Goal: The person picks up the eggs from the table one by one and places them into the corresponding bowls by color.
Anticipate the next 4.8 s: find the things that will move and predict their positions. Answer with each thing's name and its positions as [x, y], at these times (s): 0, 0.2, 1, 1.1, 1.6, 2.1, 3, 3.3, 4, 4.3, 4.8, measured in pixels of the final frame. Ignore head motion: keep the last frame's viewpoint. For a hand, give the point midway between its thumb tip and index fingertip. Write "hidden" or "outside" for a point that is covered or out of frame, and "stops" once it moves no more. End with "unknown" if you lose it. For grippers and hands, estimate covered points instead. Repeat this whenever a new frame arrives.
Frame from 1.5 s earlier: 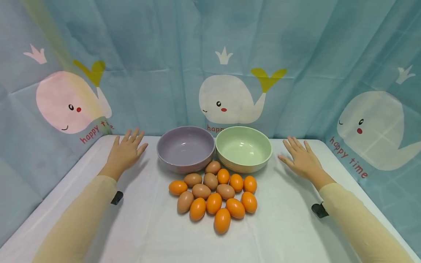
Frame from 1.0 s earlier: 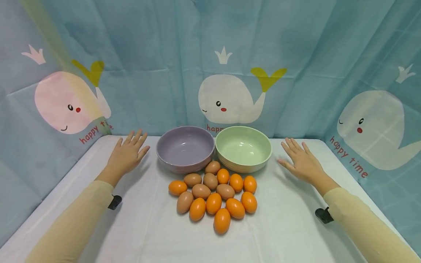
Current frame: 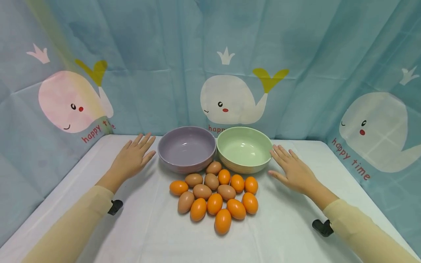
right hand: [267, 162] [264, 164] [254, 175] [253, 175] [254, 174] [257, 173] [259, 172] [258, 172] [252, 179] [252, 181] [249, 183]

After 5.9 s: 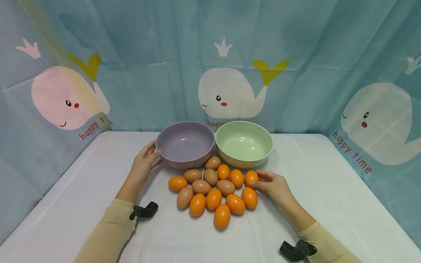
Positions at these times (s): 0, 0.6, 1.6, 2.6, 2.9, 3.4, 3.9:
orange egg: [251, 179] [251, 179] [253, 171] [246, 152] [244, 147] [239, 144] [235, 144]
right hand: [249, 178] [250, 177] [251, 169] [244, 150] [242, 146] [237, 142] [233, 142]

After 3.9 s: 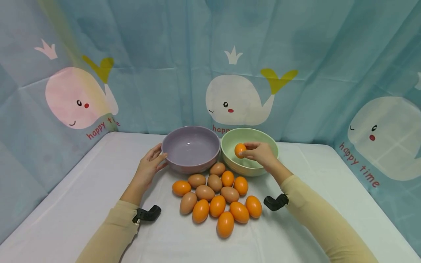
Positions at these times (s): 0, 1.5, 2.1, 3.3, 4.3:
right hand: [238, 149] [234, 157] [234, 156] [245, 151] [256, 169]

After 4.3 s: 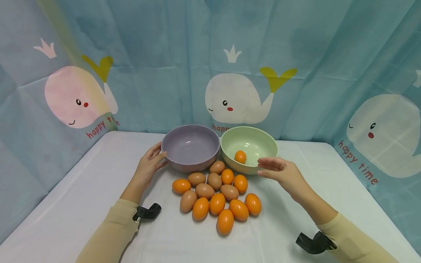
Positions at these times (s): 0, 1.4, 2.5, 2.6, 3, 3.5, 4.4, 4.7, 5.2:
orange egg: [253, 205] [253, 205] [253, 204] [253, 204] [253, 204] [254, 202] [252, 184] [252, 178] [252, 162]
right hand: [255, 167] [251, 192] [248, 201] [248, 201] [248, 202] [249, 200] [248, 182] [248, 175] [249, 159]

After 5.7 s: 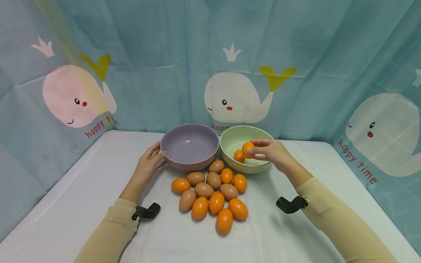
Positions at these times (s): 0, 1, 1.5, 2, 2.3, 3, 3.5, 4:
orange egg: [249, 150] [242, 141] [241, 140] [240, 143] [239, 146] stops
right hand: [245, 146] [238, 137] [237, 136] [236, 139] [235, 143] [233, 145] [234, 145] [243, 140]

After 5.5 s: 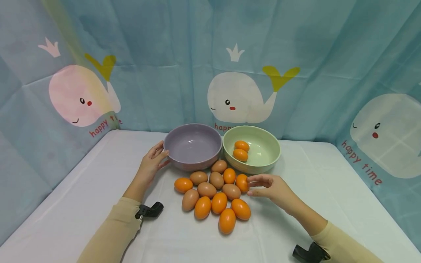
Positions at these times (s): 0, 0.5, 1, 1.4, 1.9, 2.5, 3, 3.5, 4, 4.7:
orange egg: [241, 209] [241, 209] [241, 209] [241, 210] [241, 210] [245, 206] [248, 190] [252, 174] [251, 159] [249, 149]
right hand: [244, 187] [242, 199] [240, 205] [238, 207] [238, 209] [241, 205] [247, 188] [250, 172] [249, 157] [247, 147]

